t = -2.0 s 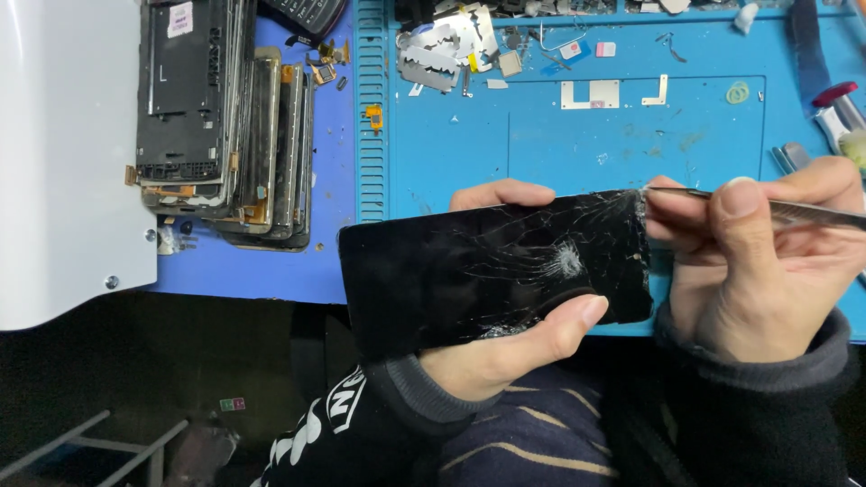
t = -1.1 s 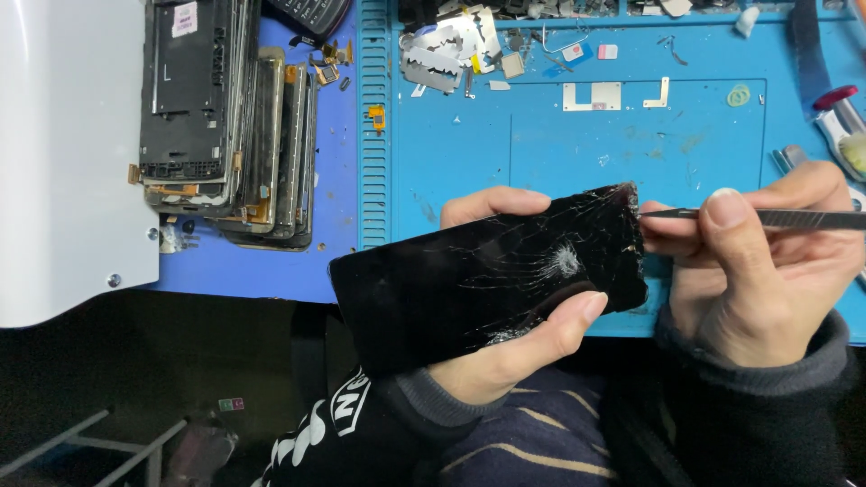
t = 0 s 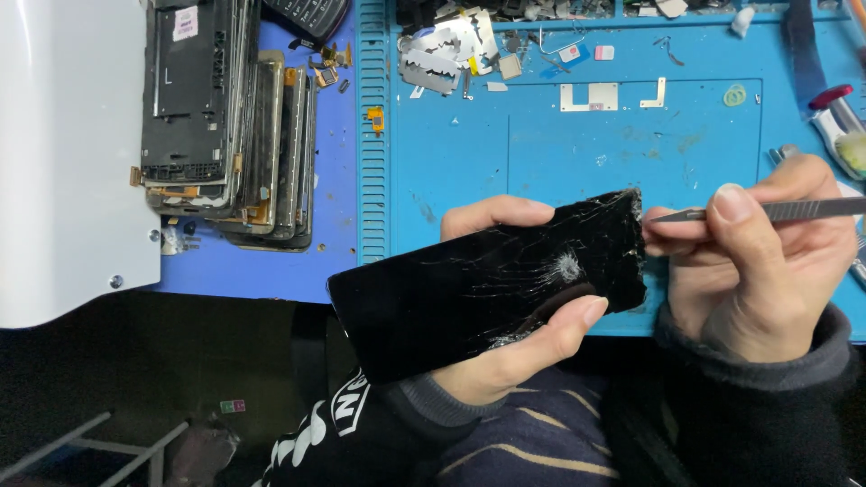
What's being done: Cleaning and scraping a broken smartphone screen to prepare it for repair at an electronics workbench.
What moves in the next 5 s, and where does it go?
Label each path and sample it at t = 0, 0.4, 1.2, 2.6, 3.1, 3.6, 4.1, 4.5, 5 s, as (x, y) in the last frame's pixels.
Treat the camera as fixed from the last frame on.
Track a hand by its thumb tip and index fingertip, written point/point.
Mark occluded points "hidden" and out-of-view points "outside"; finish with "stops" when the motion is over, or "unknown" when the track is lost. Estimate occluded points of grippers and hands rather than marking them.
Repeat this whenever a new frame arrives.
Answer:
cracked black smartphone screen: (491, 285) (497, 293) (494, 281) (456, 238) (452, 237) (454, 259) (456, 290) (482, 275) (488, 261)
metal scalpel: (778, 211) (774, 208) (796, 210) (734, 360) (653, 348) (644, 353) (832, 295) (846, 185) (777, 202)
left hand: (596, 316)/(538, 224) (602, 319)/(551, 234) (595, 315)/(537, 219) (530, 275)/(464, 178) (543, 266)/(474, 140) (537, 286)/(479, 171) (550, 308)/(487, 191) (571, 307)/(531, 194) (573, 301)/(533, 198)
right hand: (726, 197)/(741, 223) (721, 195)/(736, 224) (750, 198)/(755, 224) (669, 302)/(706, 283) (659, 291)/(668, 263) (661, 319)/(658, 294) (735, 280)/(740, 275) (778, 193)/(799, 196) (745, 205)/(747, 220)

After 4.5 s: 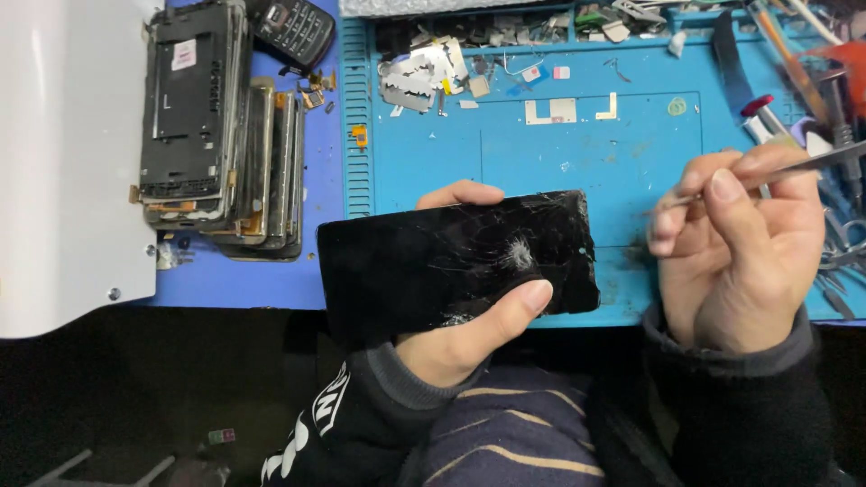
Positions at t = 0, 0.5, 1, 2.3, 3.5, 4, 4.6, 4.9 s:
cracked black smartphone screen: (459, 266) (463, 254) (462, 252) (466, 270) (469, 246) (467, 253) (468, 257) (470, 248)
metal scalpel: (775, 173) (723, 193) (705, 211) (703, 207) (699, 200) stops
left hand: (539, 292)/(500, 192) (541, 285)/(503, 196) (540, 280)/(500, 195) (556, 287)/(512, 207) (550, 276)/(514, 185) (547, 275)/(513, 186) (549, 282)/(517, 193) (543, 280)/(514, 196)
right hand: (720, 183)/(739, 186) (696, 197)/(700, 211) (680, 206)/(689, 216) (669, 202)/(686, 205) (662, 195)/(685, 196) (660, 201)/(686, 199) (652, 201)/(677, 208) (654, 206)/(677, 212)

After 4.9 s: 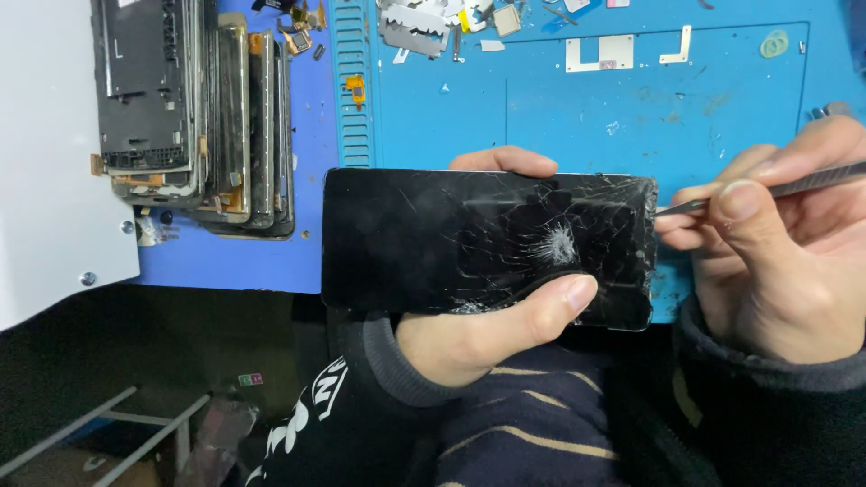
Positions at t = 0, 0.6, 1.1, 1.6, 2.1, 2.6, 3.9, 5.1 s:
cracked black smartphone screen: (489, 246) (482, 236) (492, 240) (480, 242) (482, 257) (473, 268) (482, 268) (486, 281)
metal scalpel: (792, 185) (787, 219) (801, 171) (833, 170) (812, 189) (815, 180) (797, 185) (831, 183)
left hand: (582, 295)/(547, 177) (564, 277)/(527, 171) (567, 286)/(539, 178) (575, 283)/(530, 169) (586, 297)/(544, 173) (586, 298)/(534, 200) (596, 298)/(540, 184) (598, 311)/(541, 211)
right hand: (732, 186)/(762, 193) (735, 202)/(754, 206) (735, 206)/(745, 219) (763, 179)/(782, 187) (759, 172)/(791, 184) (750, 168)/(780, 188) (728, 167)/(769, 195) (772, 148)/(793, 180)

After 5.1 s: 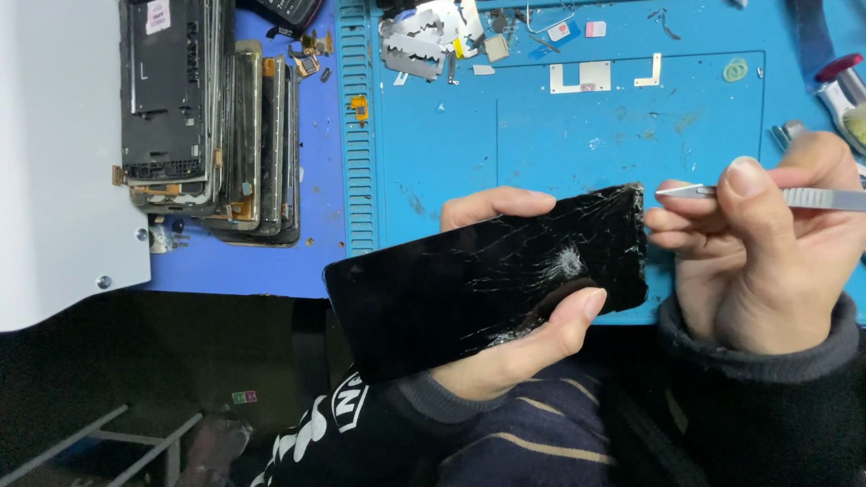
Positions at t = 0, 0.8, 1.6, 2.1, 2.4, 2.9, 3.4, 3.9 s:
cracked black smartphone screen: (490, 281) (495, 286) (484, 249) (474, 261) (480, 269) (499, 267) (507, 281) (463, 284)
metal scalpel: (796, 198) (780, 193) (746, 308) (846, 231) outside (776, 151) (778, 158) (690, 176)
left hand: (593, 309)/(540, 218) (598, 317)/(549, 221) (576, 282)/(530, 164) (575, 294)/(527, 174) (583, 303)/(535, 176) (620, 340)/(575, 198) (632, 365)/(590, 219) (566, 331)/(503, 181)
right hand: (744, 167)/(763, 196) (733, 170)/(750, 201) (659, 239)/(682, 229) (699, 242)/(735, 217) outside (667, 206)/(658, 180) (698, 202)/(681, 199) (682, 207)/(693, 188)

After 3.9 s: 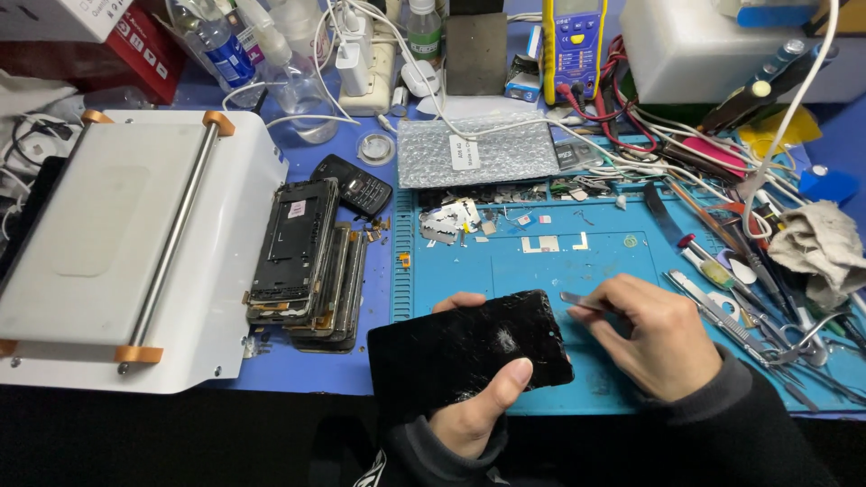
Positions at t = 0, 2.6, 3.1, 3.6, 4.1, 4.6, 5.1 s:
cracked black smartphone screen: (470, 353) (473, 344) (467, 358) (468, 348) (478, 315) stops
metal scalpel: (585, 303) hidden (784, 272) (676, 272) (630, 262) (649, 273) (641, 280)
left hand: (526, 367)/(485, 301) (523, 369)/(498, 301) (516, 372)/(500, 304) (519, 357)/(510, 300) (517, 322)/(524, 283) (512, 315)/(518, 280) (513, 317)/(511, 285)

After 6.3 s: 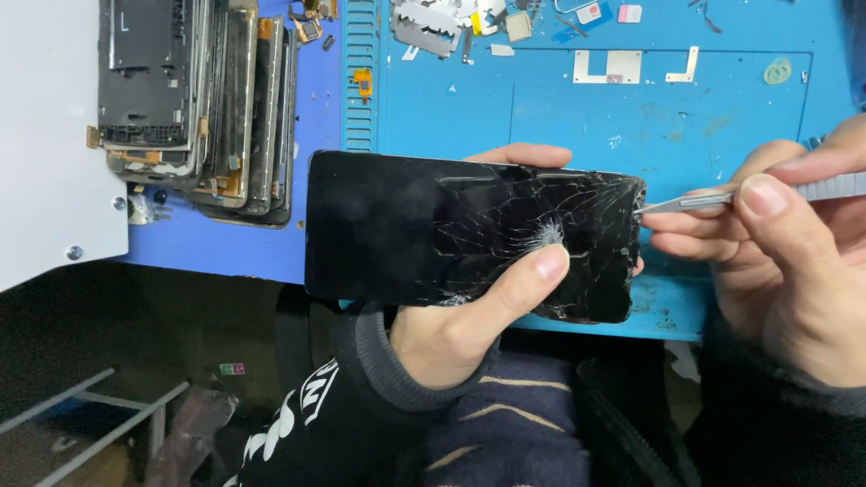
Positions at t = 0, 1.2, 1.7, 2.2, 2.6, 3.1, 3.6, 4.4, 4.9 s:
cracked black smartphone screen: (475, 235) (494, 228) (491, 220) (487, 221) (495, 237) (495, 245) (497, 245) (498, 227) (499, 225)
metal scalpel: (785, 193) (806, 182) (819, 171) (811, 183) (817, 175) (810, 175) (816, 180) (835, 173) (817, 178)
left hand: (560, 255)/(559, 170) (593, 256)/(583, 151) (591, 251)/(584, 140) (583, 251)/(585, 148) (602, 271)/(602, 159) (602, 271)/(595, 160) (599, 270)/(594, 160) (593, 255)/(574, 144) (601, 257)/(584, 141)
right hand: (761, 181)/(781, 166) (751, 177)/(768, 176) (750, 172)/(769, 180) (743, 182)/(758, 190) (749, 173)/(760, 182) (753, 164)/(764, 179) (758, 165)/(774, 184) (770, 162)/(781, 173) (759, 163)/(786, 163)

